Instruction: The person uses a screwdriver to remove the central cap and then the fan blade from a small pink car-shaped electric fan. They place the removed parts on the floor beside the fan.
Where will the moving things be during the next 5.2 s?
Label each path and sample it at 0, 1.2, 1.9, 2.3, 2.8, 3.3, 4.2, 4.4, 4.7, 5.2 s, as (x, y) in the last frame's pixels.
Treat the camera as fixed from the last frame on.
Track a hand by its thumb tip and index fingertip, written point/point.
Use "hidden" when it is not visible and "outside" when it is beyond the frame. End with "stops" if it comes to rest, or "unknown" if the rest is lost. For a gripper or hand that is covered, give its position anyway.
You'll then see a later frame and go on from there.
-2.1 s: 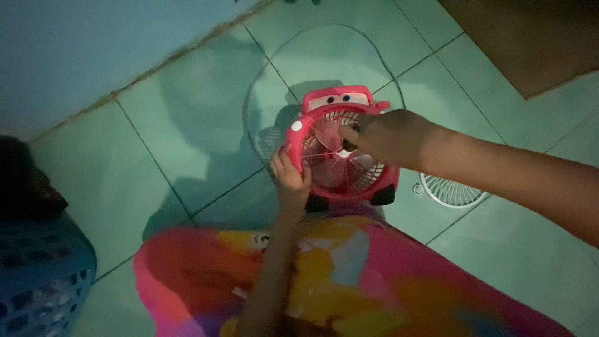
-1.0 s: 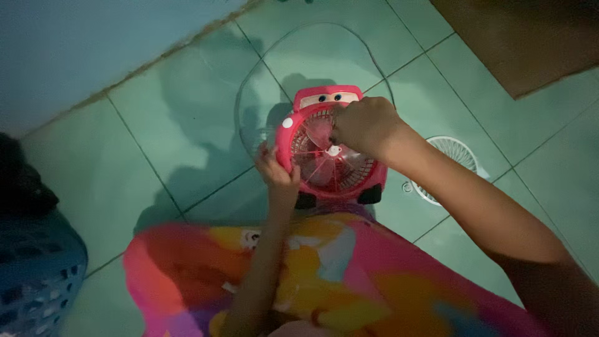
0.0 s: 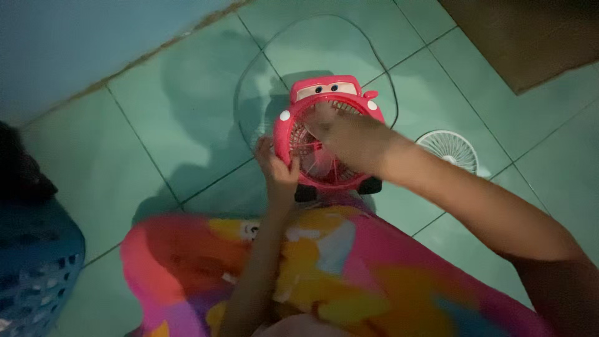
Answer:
left hand: (295, 157)/(268, 138) (295, 159)/(276, 141) (298, 163)/(263, 142) (298, 161)/(260, 147) (296, 164)/(261, 150) (295, 162)/(274, 145) (295, 166)/(276, 146) (292, 166)/(270, 146) (292, 165)/(274, 149) (293, 165)/(264, 149)
right hand: (330, 143)/(310, 126) (334, 139)/(339, 118) (359, 146)/(357, 91) (330, 138)/(335, 116) (337, 135)/(343, 130) (324, 126)/(330, 100) (352, 127)/(346, 105) (328, 129)/(346, 119) (337, 131)/(344, 94) (335, 132)/(349, 110)

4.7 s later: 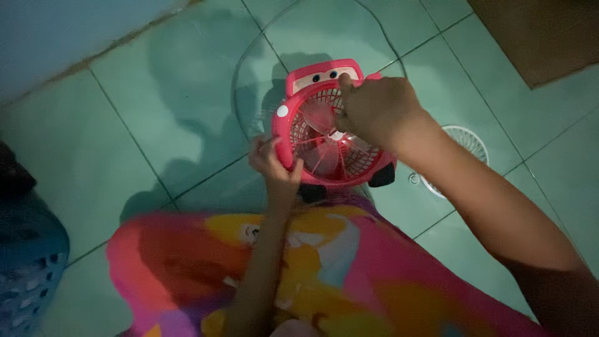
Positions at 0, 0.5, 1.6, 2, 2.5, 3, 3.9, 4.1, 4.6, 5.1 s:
black-handled screwdriver: (342, 122) (345, 118) (341, 124) (342, 122) (351, 116) (349, 121) (354, 129) (353, 116) stops
left hand: (295, 159)/(276, 141) (296, 158)/(266, 141) (293, 158)/(277, 141) (294, 159)/(279, 139) (296, 157)/(282, 142) (294, 154)/(274, 139) (289, 145)/(267, 127) (289, 147)/(266, 129) (291, 143)/(272, 123) (297, 139)/(285, 126)
right hand: (347, 123)/(355, 82) (346, 124)/(361, 100) (333, 114)/(361, 106) (356, 131)/(355, 97) (353, 95)/(366, 94) (368, 131)/(364, 100) (355, 145)/(367, 115) (356, 129)/(369, 99) (347, 124)/(363, 93) (357, 125)/(365, 98)

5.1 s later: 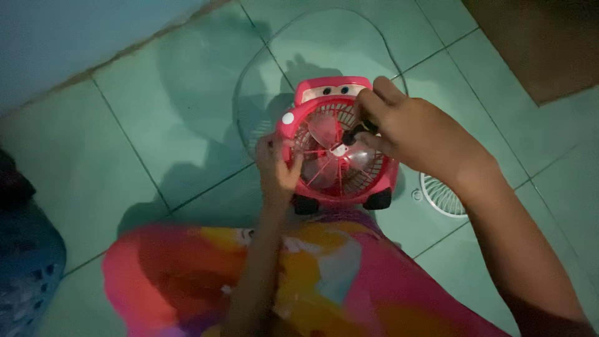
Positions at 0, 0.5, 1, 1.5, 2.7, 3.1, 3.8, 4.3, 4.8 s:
left hand: (299, 151)/(287, 138) (292, 143)/(268, 130) (289, 144)/(264, 125) (296, 145)/(273, 128) (295, 149)/(272, 140) (298, 152)/(274, 134) (297, 153)/(276, 138) (300, 153)/(279, 139) (299, 153)/(271, 138)
right hand: (362, 142)/(370, 115) (351, 141)/(366, 105) (363, 144)/(375, 117) (354, 154)/(368, 120) (373, 150)/(378, 113) (354, 136)/(364, 110) (350, 147)/(366, 121) (380, 130)/(378, 106) (351, 140)/(374, 130)

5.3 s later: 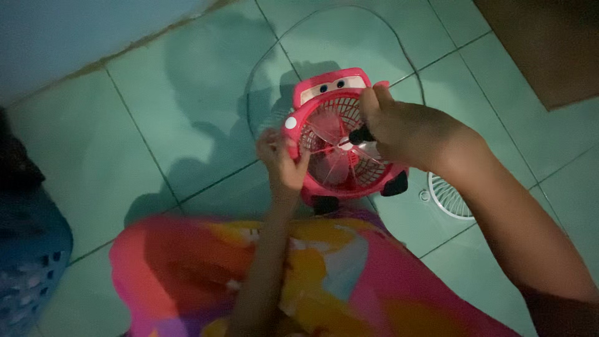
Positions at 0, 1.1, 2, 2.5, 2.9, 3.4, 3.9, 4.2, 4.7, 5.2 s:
right hand: (369, 151)/(385, 106) (355, 137)/(371, 114) (373, 135)/(363, 113) (356, 119)/(385, 97) (380, 138)/(376, 129) (365, 156)/(375, 149) (377, 167)/(358, 123) (351, 136)/(361, 116) (357, 147)/(389, 127) (358, 142)/(361, 117)

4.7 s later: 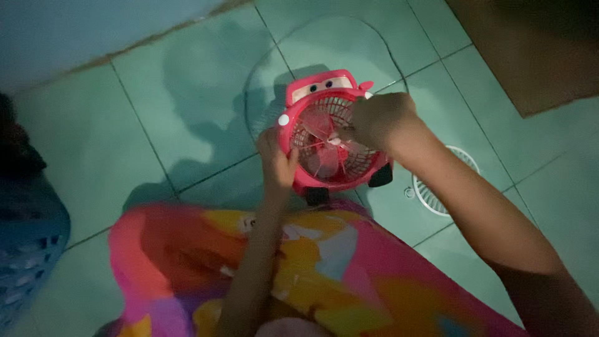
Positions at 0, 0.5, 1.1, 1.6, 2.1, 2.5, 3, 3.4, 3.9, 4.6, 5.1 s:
right hand: (343, 141)/(372, 124) (343, 135)/(347, 114) (361, 141)/(371, 117) (355, 107)/(367, 114) (359, 144)/(358, 121) (336, 126)/(327, 113) (353, 120)/(360, 108) (356, 148)/(347, 100) (343, 124)/(362, 117) (353, 146)/(366, 110) (356, 120)/(372, 111)

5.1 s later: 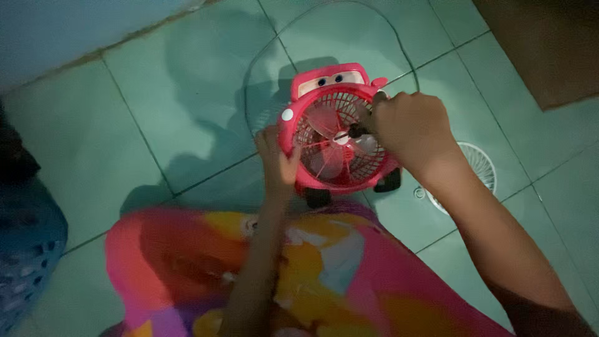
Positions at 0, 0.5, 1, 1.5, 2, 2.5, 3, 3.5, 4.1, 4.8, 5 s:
black-handled screwdriver: (358, 129) (354, 132) (359, 136) (355, 132) (361, 126) (350, 129) (350, 126) (355, 129) (352, 122) (343, 116) (350, 125)
left hand: (297, 144)/(277, 126) (296, 145)/(279, 128) (298, 144)/(266, 127) (294, 145)/(281, 128) (301, 147)/(286, 130) (296, 147)/(287, 129) (300, 144)/(280, 134) (299, 146)/(286, 137) (295, 145)/(279, 131) (291, 141)/(272, 132) (292, 144)/(268, 131)
right hand: (363, 122)/(382, 112) (367, 137)/(380, 122) (359, 147)/(370, 104) (369, 146)/(369, 120) (370, 101)/(398, 117) (354, 120)/(357, 111) (350, 134)/(371, 86) (356, 125)/(375, 110) (356, 129)/(365, 115) (341, 125)/(346, 114) (355, 130)/(366, 105)

